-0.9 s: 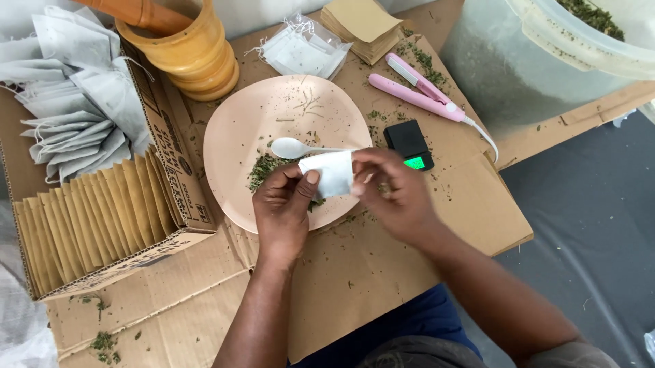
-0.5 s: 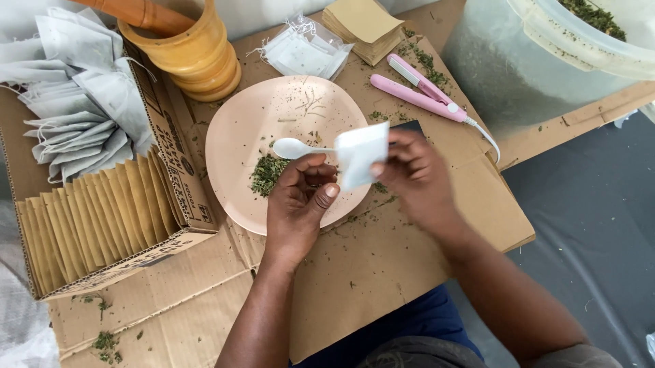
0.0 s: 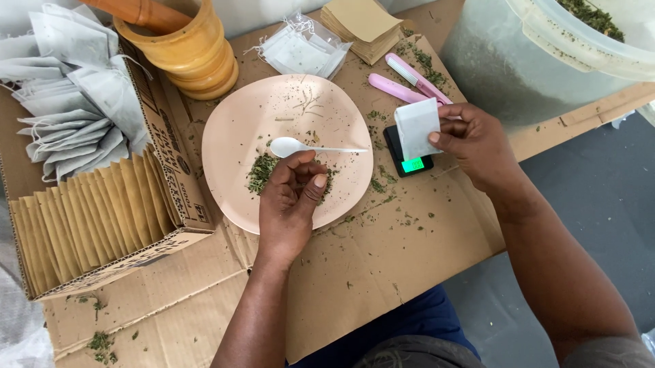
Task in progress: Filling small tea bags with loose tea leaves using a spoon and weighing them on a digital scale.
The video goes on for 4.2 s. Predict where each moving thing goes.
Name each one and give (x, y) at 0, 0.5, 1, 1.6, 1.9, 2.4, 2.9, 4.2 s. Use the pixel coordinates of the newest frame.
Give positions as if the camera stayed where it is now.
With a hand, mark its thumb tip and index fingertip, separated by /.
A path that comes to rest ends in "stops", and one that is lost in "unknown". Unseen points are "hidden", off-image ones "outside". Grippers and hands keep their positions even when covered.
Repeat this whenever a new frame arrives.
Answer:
left hand: (321, 179)/(314, 154) (320, 178)/(312, 154) (305, 172)/(299, 151) stops
right hand: (428, 133)/(434, 111) (417, 132)/(424, 109) (461, 112)/(448, 109) (473, 109)/(451, 111) (475, 109)/(452, 110) (475, 110)/(451, 113) (476, 110)/(451, 112) (437, 107)/(433, 95)

